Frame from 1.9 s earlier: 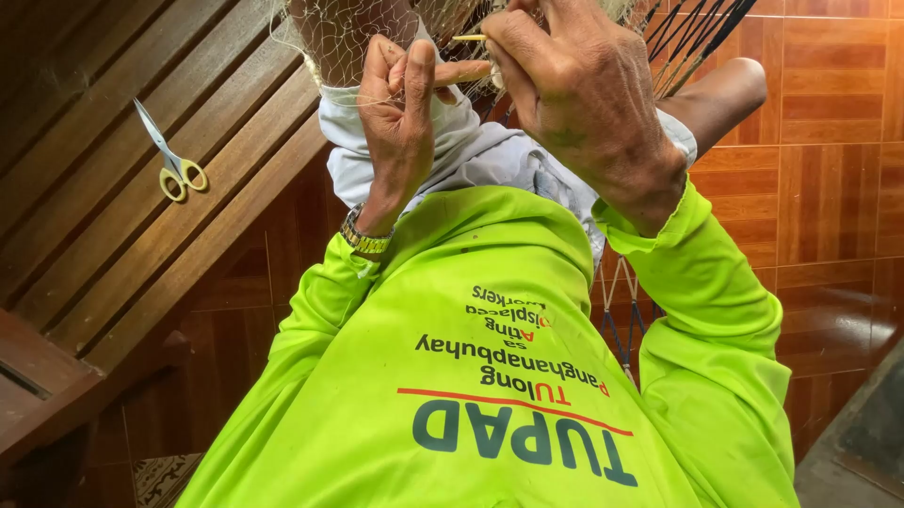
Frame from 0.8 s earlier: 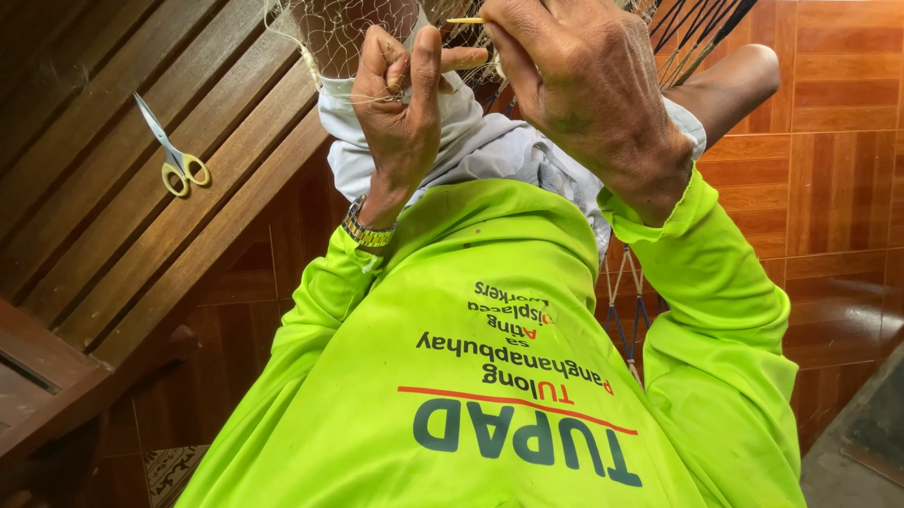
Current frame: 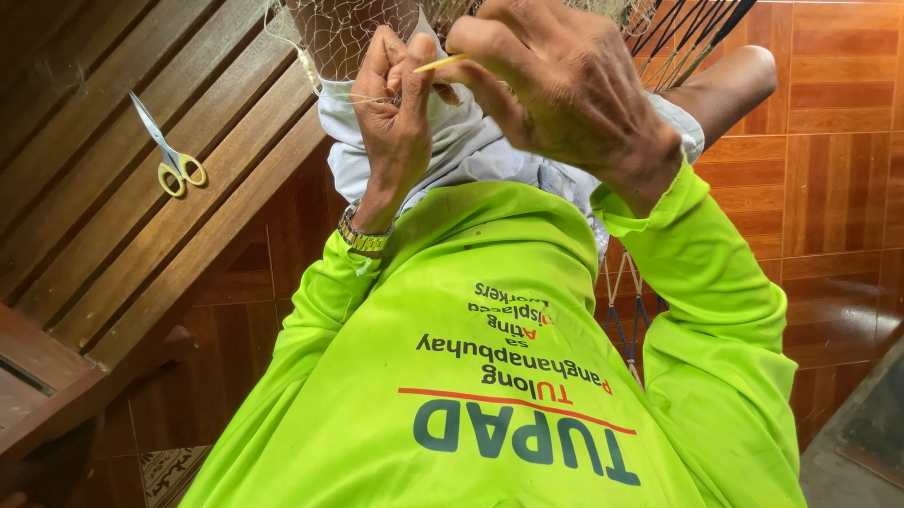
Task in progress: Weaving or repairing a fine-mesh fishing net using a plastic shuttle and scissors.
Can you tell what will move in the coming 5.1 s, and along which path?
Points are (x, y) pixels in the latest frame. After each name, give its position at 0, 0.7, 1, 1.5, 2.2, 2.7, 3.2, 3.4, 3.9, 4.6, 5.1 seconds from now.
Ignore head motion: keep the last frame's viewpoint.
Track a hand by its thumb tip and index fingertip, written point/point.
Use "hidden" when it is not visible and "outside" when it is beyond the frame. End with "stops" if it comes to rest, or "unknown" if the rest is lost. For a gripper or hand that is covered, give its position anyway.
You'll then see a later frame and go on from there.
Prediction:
yellow plastic netting shuttle: (449, 62) (457, 152) (443, 254) (467, 155) (470, 146) (476, 129) (467, 146) (468, 135) (486, 69) (708, 143) (526, 112)
left hand: (426, 50)/(426, 78) (432, 56)/(412, 87) (412, 79)/(398, 94) (419, 75)/(393, 87) (428, 76)/(409, 91) (424, 85)/(411, 103) (427, 79)/(416, 92) (421, 83)/(415, 102) (421, 75)/(422, 103) (423, 62)/(470, 52) (427, 62)/(461, 74)
right hand: (452, 60)/(461, 44) (367, 204)/(405, 243) (447, 226)/(440, 255) (457, 149)/(441, 122) (456, 96)/(451, 86) (471, 75)/(473, 61) (462, 87)/(461, 81) (466, 79)/(457, 72) (478, 84)/(460, 67) (819, 151)/(786, 131) (512, 119)/(490, 92)

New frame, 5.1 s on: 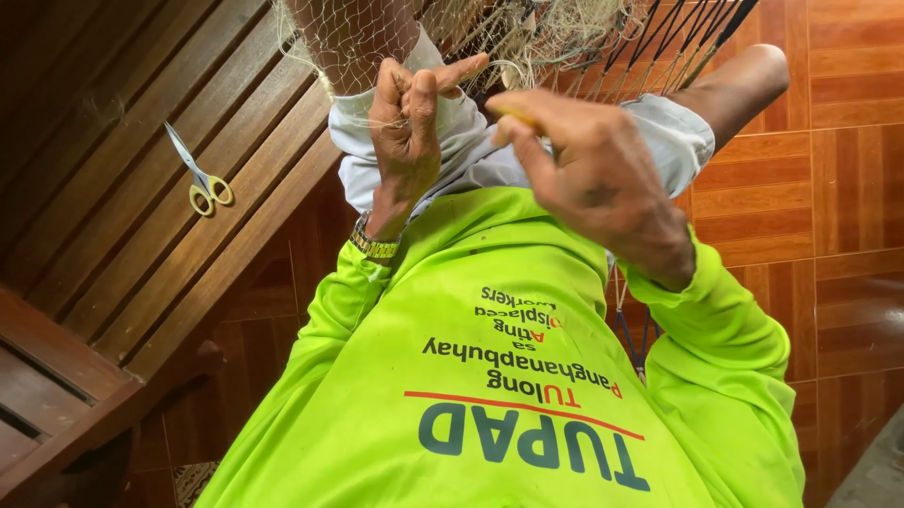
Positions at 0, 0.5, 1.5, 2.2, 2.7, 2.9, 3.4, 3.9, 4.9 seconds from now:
yellow plastic netting shuttle: (520, 117) (481, 146) (458, 179) (479, 82) (484, 74) (479, 69) (465, 70) (472, 63) (456, 85)
left hand: (426, 77)/(460, 86) (421, 81)/(461, 59) (429, 85)/(408, 98) (386, 74)/(453, 55) (388, 78)/(445, 65) (389, 78)/(452, 65) (393, 75)/(449, 66) (393, 71)/(457, 65) (400, 71)/(450, 75)
right hand: (506, 125)/(486, 101) (481, 143)/(457, 128) (442, 173)/(414, 139) (498, 86)/(490, 78) (501, 80)/(474, 60) (498, 77)/(469, 60) (491, 79)/(465, 66) (499, 71)/(476, 61) (467, 84)/(464, 68)

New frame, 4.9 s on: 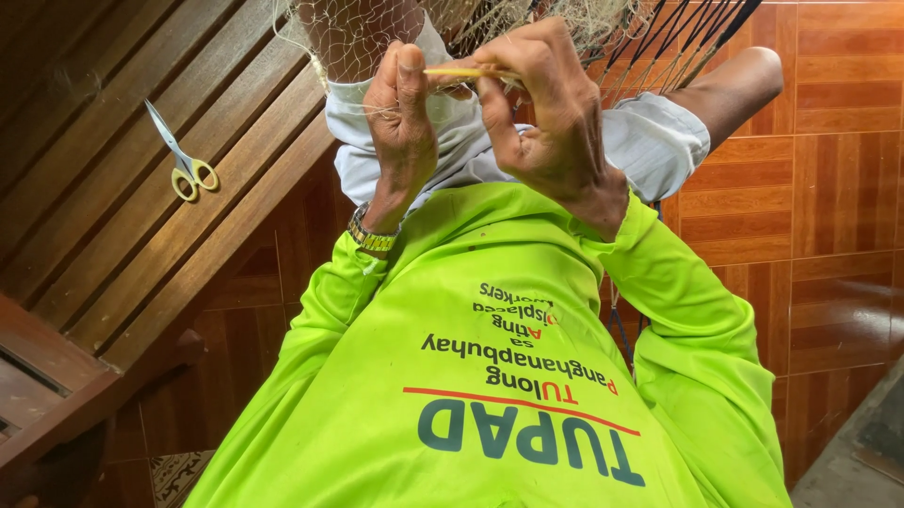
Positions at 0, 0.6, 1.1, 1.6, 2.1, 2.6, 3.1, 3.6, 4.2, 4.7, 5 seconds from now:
yellow plastic netting shuttle: (473, 73) (464, 109) (685, 93) (547, 81) (560, 84) (470, 148) (472, 165) (523, 95) (493, 132) (499, 125) (482, 90)
left hand: (411, 56)/(462, 63) (437, 75)/(443, 105) (440, 74)/(472, 96) (453, 77)/(436, 102) (462, 71)/(432, 100) (461, 82)/(425, 108) (466, 88)/(423, 111) (437, 68)/(429, 101) (442, 69)/(426, 104) (440, 68)/(419, 110) (434, 60)/(414, 106)
right hand: (484, 73)/(483, 56) (460, 106)/(457, 101) (717, 95)/(722, 69) (533, 85)/(548, 109) (521, 94)/(509, 92) (493, 151)/(451, 124) (461, 153)/(447, 122) (513, 112)/(508, 98) (472, 115)/(464, 87) (472, 95)/(466, 81) (472, 92)/(460, 73)

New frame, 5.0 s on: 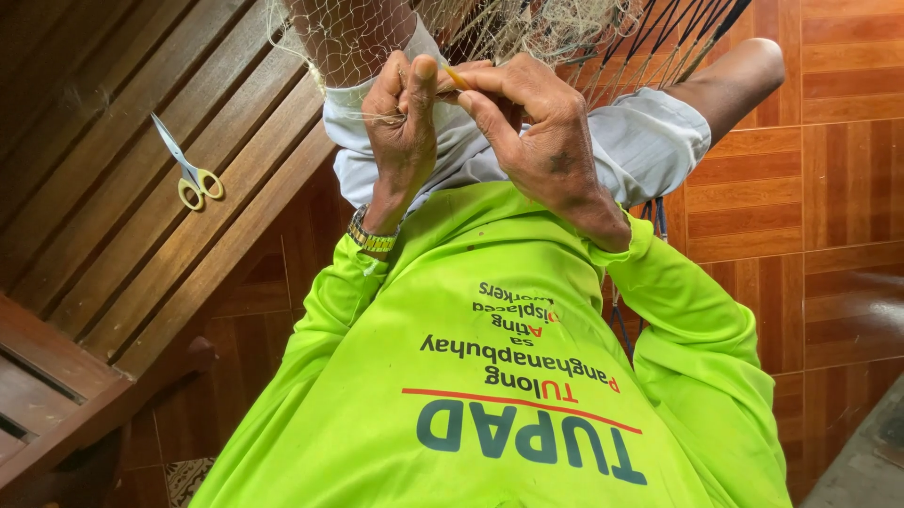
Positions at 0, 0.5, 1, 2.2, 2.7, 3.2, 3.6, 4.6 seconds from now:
yellow plastic netting shuttle: (469, 93) (456, 76) (444, 81) (652, 75) (625, 18) (636, 55) (512, 164) (558, 123)
fine-mesh fishing net: (360, 42) (358, 41) (369, 42) (375, 43) (374, 36) (366, 33) (380, 40) (416, 35)
left hand: (421, 66)/(405, 111) (430, 69)/(427, 105) (437, 82)/(429, 123) (439, 88)/(433, 122) (441, 86)/(433, 124) (409, 76)/(426, 92) (416, 78)/(440, 101) (358, 66)/(391, 64)
right hand: (459, 95)/(447, 77) (464, 89)/(462, 74) (455, 89)/(448, 67) outside outside outside (529, 102)/(516, 123) (566, 63)/(552, 75)

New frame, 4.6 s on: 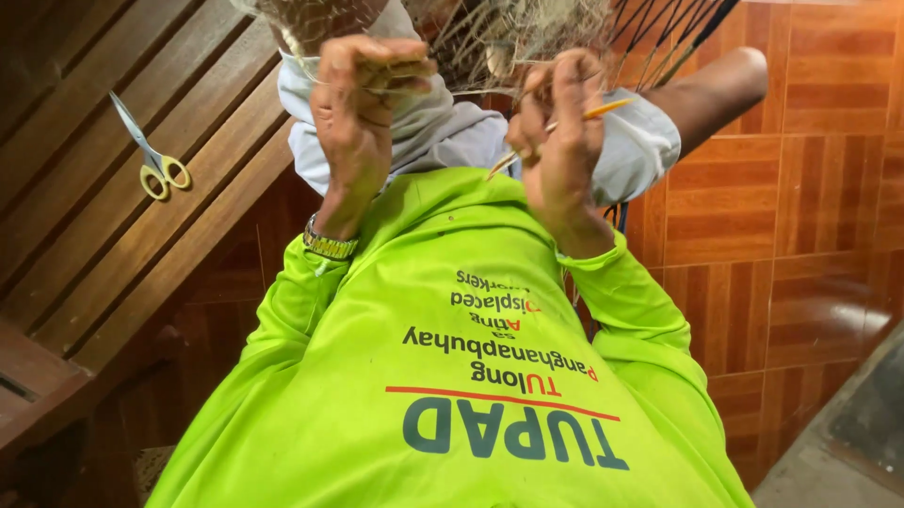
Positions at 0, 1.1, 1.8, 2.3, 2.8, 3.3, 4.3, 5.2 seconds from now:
yellow-handled scissors: (151, 154) (151, 154) (151, 154) (151, 154) (151, 154) (159, 168) (259, 245) (504, 180)
yellow plastic netting shuttle: (554, 130) (554, 151) (478, 209) (425, 199) (416, 189) (408, 180) (464, 279) (440, 238)
fine-mesh fishing net: (410, 28) (387, 25) (351, 47) (350, 48) (338, 43) (333, 34) (360, 109) (358, 87)
left hand: (346, 59)/(381, 58) (393, 82)/(381, 34) (363, 84)/(377, 63) (369, 63)/(378, 53) (390, 81)/(405, 68) (394, 75)/(406, 57) (398, 126)/(404, 119) (406, 138)/(385, 136)
right hand: (566, 68)/(550, 80) (589, 110)/(561, 114) (564, 224)/(492, 204) (454, 289)/(429, 180) (169, 178)/(103, 186) (166, 199)/(176, 193) (274, 297)/(251, 257) (524, 221)/(502, 182)

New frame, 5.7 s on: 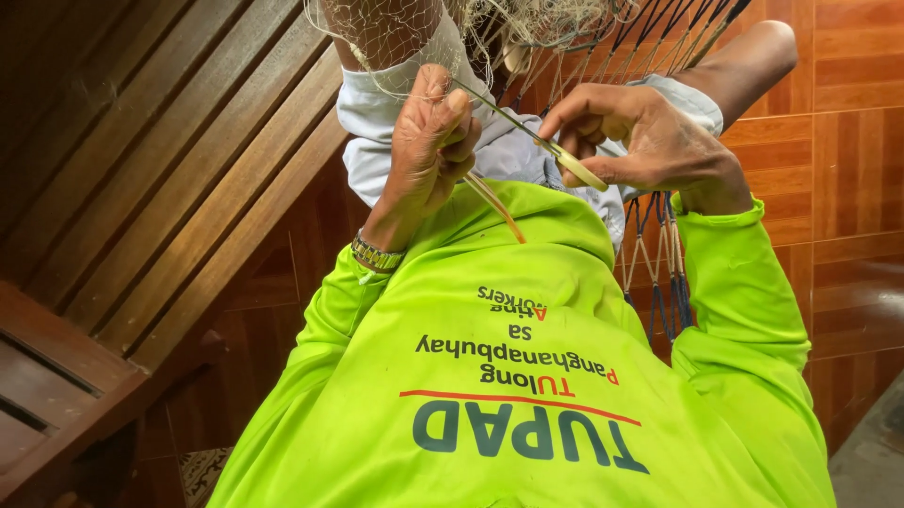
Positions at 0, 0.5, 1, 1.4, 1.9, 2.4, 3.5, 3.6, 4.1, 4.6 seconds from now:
yellow-handled scissors: (540, 140) (541, 133) (528, 132) (530, 135) (522, 132) (521, 128) (536, 63) (527, 56) (493, 17) (507, 13)
yellow plastic netting shuttle: (490, 198) (492, 197) (488, 199) (485, 200) (483, 200) (484, 199) (476, 205) stops
left hand: (461, 97)/(436, 101) (458, 98)/(434, 96) (451, 94)/(428, 98) (444, 100)/(421, 103) (448, 103)/(427, 104) (451, 102)/(433, 97) (407, 83)/(420, 123) (406, 84)/(419, 125) (409, 95)/(418, 130) (416, 98)/(421, 130)
right hand: (562, 178)/(543, 136) (575, 170)/(550, 130) (557, 164)/(534, 130) (566, 163)/(535, 135) (553, 164)/(528, 131) (548, 164)/(527, 125) (548, 103)/(571, 41) (541, 96)/(566, 27) (528, 49)/outside (534, 37)/outside

